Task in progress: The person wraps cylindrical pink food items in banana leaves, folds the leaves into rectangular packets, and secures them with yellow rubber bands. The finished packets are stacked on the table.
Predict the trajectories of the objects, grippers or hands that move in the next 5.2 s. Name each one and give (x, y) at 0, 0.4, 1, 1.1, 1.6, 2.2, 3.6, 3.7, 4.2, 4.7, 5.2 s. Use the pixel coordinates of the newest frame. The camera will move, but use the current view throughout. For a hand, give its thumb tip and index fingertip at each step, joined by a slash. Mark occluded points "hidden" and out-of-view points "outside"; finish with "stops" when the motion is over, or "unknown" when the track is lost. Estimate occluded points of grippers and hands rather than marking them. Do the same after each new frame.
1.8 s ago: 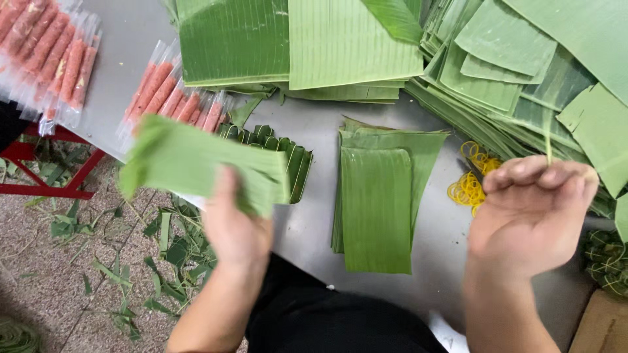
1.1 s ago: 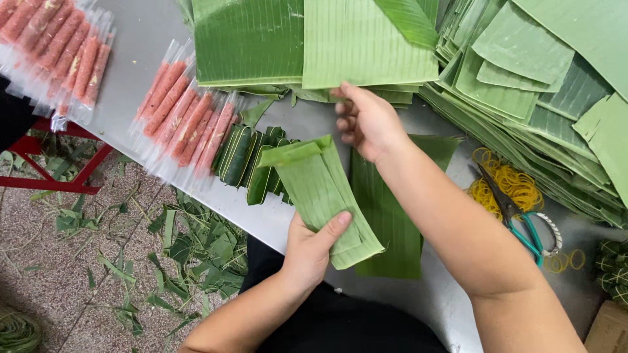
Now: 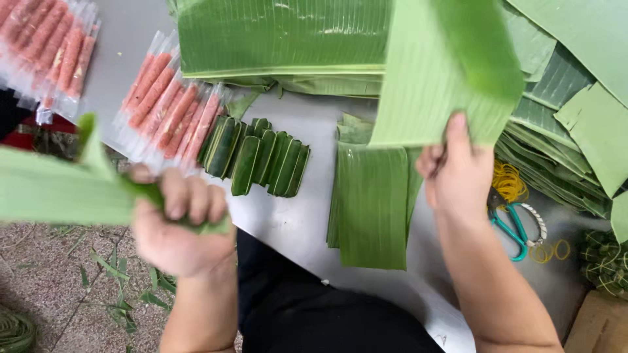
small banana leaf strip: (83, 188) (352, 223) (367, 272) (378, 260) (368, 196) (368, 199) (369, 189) (368, 189) (364, 187) (370, 196) (379, 187)
pale banana leaf with folded corner: (446, 69) (371, 56) stops
pink meat stick in plastic: (201, 127) (201, 127) (201, 127) (201, 127) (207, 114) (342, 210) hidden hidden hidden hidden hidden
rectangular banana leaf wrapper: (373, 206) (373, 206) (373, 206) (373, 206) (373, 206) (373, 206) (373, 206) (373, 206) (373, 206) (373, 181) (374, 175)
left hand: (164, 185)/(175, 180) (331, 217)/(346, 201) (381, 271)/(384, 262) (378, 272)/(375, 266) (199, 133)/(191, 129) (340, 220)/(344, 207) (358, 229)/(359, 209) (358, 226)/(355, 207) (358, 261)/(356, 256) (360, 231)/(368, 215) (365, 214)/(365, 194)
right hand: (446, 120)/(436, 128) (355, 187)/(343, 167) (373, 249)/(392, 245) (378, 244)/(392, 242) (367, 241)/(348, 220) (372, 239)/(369, 210) (377, 228)/(374, 207) (376, 223)/(374, 203) (377, 211)/(372, 192) (380, 238)/(376, 210) (373, 225)/(373, 203)

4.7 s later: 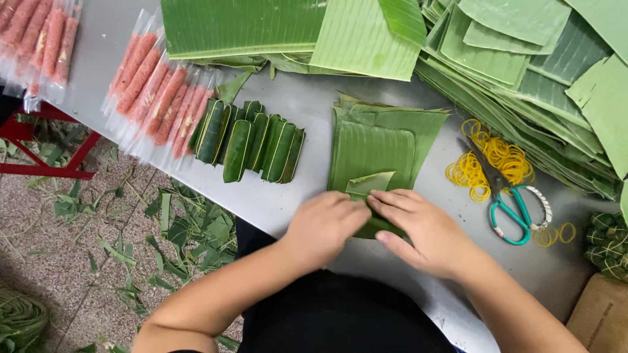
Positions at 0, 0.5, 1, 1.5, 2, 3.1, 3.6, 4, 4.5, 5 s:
small banana leaf strip: (369, 186) (379, 176) hidden hidden hidden hidden hidden hidden hidden hidden
rectangular banana leaf wrapper: (371, 172) (372, 166) (370, 163) (366, 154) (367, 218) (370, 241) (382, 258) (376, 270) (380, 254) (403, 259)
left hand: (358, 222)/(367, 206) (364, 204)/(364, 184) (362, 189)/(361, 178) (353, 170)/(360, 136) (372, 235)/(375, 206) (373, 270)/(365, 200) (367, 261)/(383, 231) (360, 258)/(375, 267) (354, 283)/(383, 221) (386, 288)/(386, 219)
right hand: (379, 229)/(376, 200) (373, 215)/(373, 193) (376, 195)/(375, 175) (371, 172)/(374, 142) (387, 219)/(377, 208) (379, 268)/(379, 219) (374, 264)/(369, 247) (358, 272)/(361, 245) (389, 232)/(379, 226) (466, 241)/(450, 225)

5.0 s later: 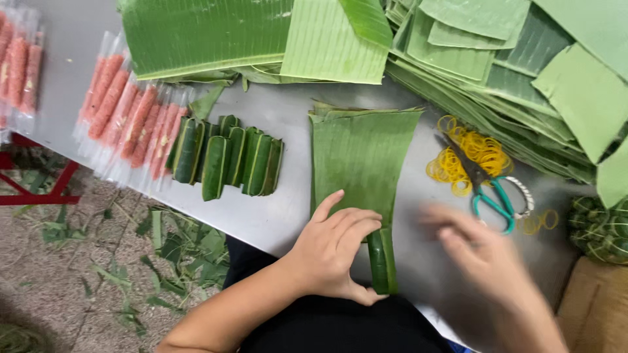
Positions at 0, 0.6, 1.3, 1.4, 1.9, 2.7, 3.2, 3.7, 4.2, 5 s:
rectangular banana leaf wrapper: (382, 260) (372, 253) (368, 243) (349, 216) (324, 196) (353, 226) (344, 269) (247, 188) hidden hidden
yellow rubber band: hidden (540, 216) (379, 208) (356, 215) (348, 228) (354, 228) (358, 274) hidden hidden hidden
bunch of green leaf packets: (226, 156) (226, 156) (226, 156) (226, 156) (226, 156) (226, 156) (226, 156) (226, 156) (237, 167) (274, 182)
left hand: (382, 288)/(375, 219) (372, 297)/(366, 211) (361, 281)/(353, 200) (354, 257)/(338, 180) (326, 229)/(339, 176) (365, 257)/(332, 186) (333, 316)/(345, 226) (259, 210)/(248, 138) (251, 147)/(180, 109) (309, 228)/(245, 124)
right hand: (458, 234)/(442, 220) (554, 209)/(558, 213) (391, 233)/(387, 229) (385, 248)/(384, 247) (371, 275)/(374, 265) (371, 251)/(343, 230) (373, 240)/(349, 235) (332, 208)/(320, 206) (269, 164)/(276, 143) (309, 237)/(330, 113)

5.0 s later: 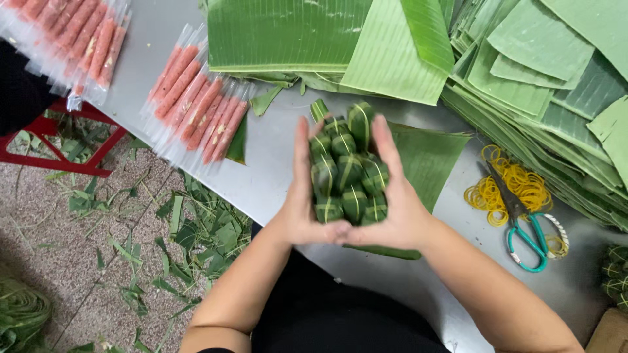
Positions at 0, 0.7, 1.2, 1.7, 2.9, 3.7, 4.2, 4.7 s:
bunch of green leaf packets: (346, 175) (380, 198) (379, 214) (381, 208) (372, 236) (273, 246) (273, 246) (280, 247)
yellow rubber band: hidden hidden hidden hidden hidden hidden (482, 182) (394, 222)
dark green leaf packet: (360, 122) (379, 156) (389, 138) stops
left hand: (348, 227)/(299, 121) (373, 271)/(347, 153) (377, 282)/(355, 172) (381, 277)/(360, 169) (354, 270)/(362, 194) (301, 268)/(233, 232) (299, 271)/(231, 230) (305, 270)/(240, 220)
right hand: (342, 238)/(384, 122) (376, 264)/(419, 155) (373, 275)/(416, 172) (371, 270)/(420, 172) (369, 266)/(375, 202) (311, 249)/(286, 193) (473, 194)/(478, 195) (287, 211)/(282, 199)

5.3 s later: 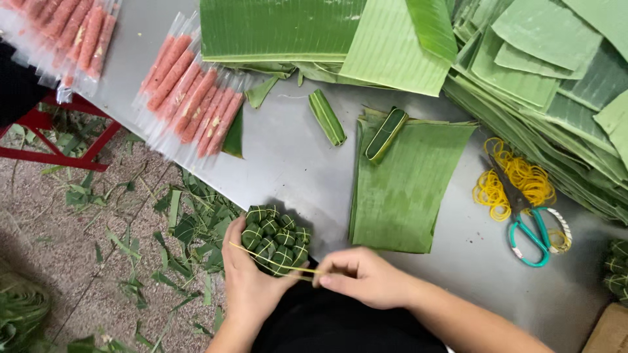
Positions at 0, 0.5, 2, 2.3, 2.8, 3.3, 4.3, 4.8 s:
pale banana leaf with folded corner: (400, 44) (400, 44) (400, 44) (400, 44) (400, 44) (446, 49) (339, 163) (306, 172)
bunch of green leaf packets: (275, 239) (258, 244) (366, 213) outside outside stops
yellow rubber band: (280, 266) (294, 262) (361, 242) hidden hidden hidden hidden hidden
dark green leaf packet: (386, 134) (386, 134) (386, 134) (386, 134) (412, 111) (387, 109) (316, 105) (316, 105)
left hand: (301, 266)/(240, 219) (294, 260)/(225, 231) (343, 258)/(338, 189) (375, 250)/(385, 216) (412, 153)/(414, 114) (345, 131)/(306, 85) (347, 192)/(384, 179) (353, 195)/(370, 182)
right hand: (314, 273)/(310, 280) (295, 224)/(282, 217) (391, 243)/(394, 174) outside/(622, 209) (465, 95)/(462, 93) (464, 126)/(456, 99) (374, 226)/(372, 223) (367, 228)/(364, 239)

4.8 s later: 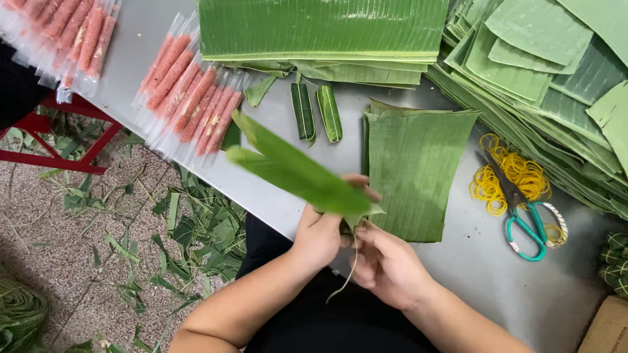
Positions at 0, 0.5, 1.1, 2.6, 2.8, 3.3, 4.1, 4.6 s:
pale banana leaf with folded corner: (299, 175) (167, 161) (204, 138) (323, 105) (286, 104) (290, 119) (299, 106) (305, 125)
large ribbed banana leaf: (320, 29) (320, 29) (320, 29) outside (463, 35) (424, 106) (500, 120) (449, 140)
left hand: (346, 197)/(364, 184) (221, 157)/(241, 162) (263, 184)/(267, 190) (328, 145)/(310, 116) (305, 125)/(313, 114) (306, 158)/(326, 145) (309, 130)/(326, 116) (351, 173)/(368, 165)
right hand: (362, 229)/(359, 240) (415, 246)/(405, 252) (436, 177)/(471, 147) (514, 8)/outside (425, 142)/(431, 110) (383, 181)/(382, 174) (418, 200)/(411, 201) (451, 170)/(439, 173)

